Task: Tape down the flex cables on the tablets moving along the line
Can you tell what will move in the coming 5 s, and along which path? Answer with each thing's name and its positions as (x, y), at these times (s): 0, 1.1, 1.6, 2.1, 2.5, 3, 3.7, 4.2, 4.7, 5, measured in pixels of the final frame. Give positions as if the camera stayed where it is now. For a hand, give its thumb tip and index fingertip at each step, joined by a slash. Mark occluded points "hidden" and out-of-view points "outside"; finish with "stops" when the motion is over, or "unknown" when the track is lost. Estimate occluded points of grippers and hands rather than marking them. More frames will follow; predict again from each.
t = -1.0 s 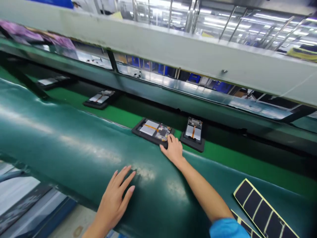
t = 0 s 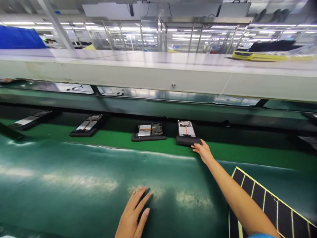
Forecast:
open tablet on black foam tray: (186, 131) (198, 184) (179, 183) (178, 192) (179, 198) (183, 198) stops
right hand: (192, 142)/(194, 140) (203, 225)/(199, 209) (207, 189)/(206, 176) (202, 206)/(203, 188) (184, 205)/(180, 195) (169, 204)/(166, 192) (168, 204)/(165, 193) (169, 205)/(165, 194) (170, 204)/(165, 194) (172, 199)/(166, 195)

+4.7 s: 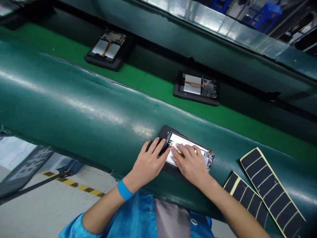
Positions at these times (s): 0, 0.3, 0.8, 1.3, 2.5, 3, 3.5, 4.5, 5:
small piece of black tape: hidden hidden hidden hidden hidden hidden hidden (152, 141) (162, 149)
left hand: (164, 157)/(171, 149) (164, 157)/(171, 149) (164, 158)/(171, 149) (165, 158)/(171, 149) (166, 144)/(170, 128) (168, 145)/(172, 128) (169, 145)/(172, 128) (143, 143)/(160, 120) (149, 147)/(168, 127)
right hand: (175, 157)/(172, 148) (178, 154)/(172, 149) (177, 154)/(172, 152) (177, 154)/(172, 152) (176, 153)/(171, 152) (175, 153)/(171, 152) (176, 154)/(171, 152) (182, 151)/(182, 149) (171, 149)/(169, 147)

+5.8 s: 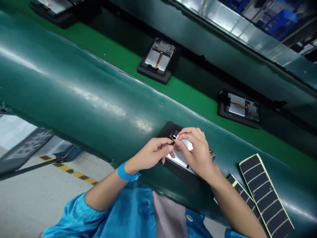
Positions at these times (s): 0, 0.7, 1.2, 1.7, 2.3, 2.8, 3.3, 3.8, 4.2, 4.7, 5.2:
small piece of black tape: (173, 141) (169, 146) hidden hidden (174, 157) (177, 155) hidden hidden hidden hidden hidden
left hand: (175, 146)/(177, 150) (158, 148)/(163, 145) (161, 151)/(167, 145) (162, 146)/(164, 146) (169, 143)/(167, 145) (168, 142)/(169, 144) (168, 144)/(168, 146) (170, 142)/(169, 147) (165, 151)/(169, 147) (166, 156)/(171, 147) (163, 158)/(172, 148)
right hand: (177, 140)/(177, 142) (173, 144)/(172, 146) (179, 137)/(177, 140) (187, 148)/(187, 140) (176, 165)/(173, 162) (176, 165)/(174, 160) (176, 164)/(176, 159) stops

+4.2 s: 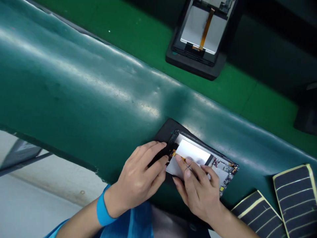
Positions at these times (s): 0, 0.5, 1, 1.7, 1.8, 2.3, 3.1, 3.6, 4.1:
open tablet on black foam tray: (201, 164) (199, 164) (198, 164) (190, 170) (188, 171) (188, 170) (192, 176) (178, 175) (169, 72)
left hand: (162, 163)/(168, 158) (165, 167)/(171, 156) (160, 168)/(173, 156) (155, 169)/(163, 163) (157, 169)/(165, 163) (165, 170)/(172, 159) (168, 159)/(174, 142) (162, 183)/(175, 168) (152, 105)/(161, 84)
right hand: (178, 176)/(178, 173) (177, 175)/(177, 171) (179, 175)/(178, 171) (181, 164)/(178, 166) (177, 158)/(175, 160) (178, 150)/(177, 151) (215, 169)/(218, 160) (203, 181)/(221, 162) (204, 155)/(211, 135)

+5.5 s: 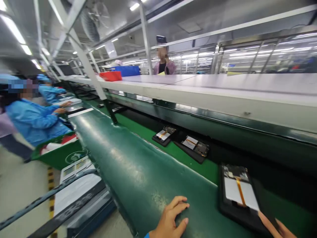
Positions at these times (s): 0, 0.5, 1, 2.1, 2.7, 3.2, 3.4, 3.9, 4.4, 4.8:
open tablet on black foam tray: hidden (216, 212) (214, 215) outside stops
left hand: (186, 223)/(190, 208) (187, 222)/(191, 204) (184, 210)/(187, 195) (187, 212)/(186, 210) (186, 227)/(192, 218) stops

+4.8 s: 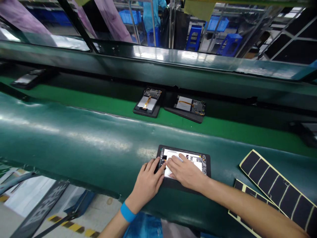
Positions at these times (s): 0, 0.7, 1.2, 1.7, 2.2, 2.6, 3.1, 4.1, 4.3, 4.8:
open tablet on black foam tray: (184, 167) (183, 167) (183, 166) (183, 167) (183, 168) (183, 170) (184, 167) (184, 168) (183, 167) (173, 164)
left hand: (161, 173)/(166, 163) (158, 162)/(161, 154) (163, 160)/(166, 146) (164, 160)/(167, 146) (165, 165)/(169, 156) (161, 164)/(166, 153) (155, 169)/(162, 163) (161, 171)/(167, 159) (161, 171)/(167, 159) (168, 186)/(175, 170)
right hand: (168, 175)/(166, 163) (169, 175)/(166, 163) (169, 175)/(166, 163) (170, 173)/(166, 163) (166, 157)/(166, 155) (166, 157)/(166, 158) (166, 161)/(167, 164) (184, 159)/(182, 155) (196, 164)/(194, 157) (194, 173)/(200, 156)

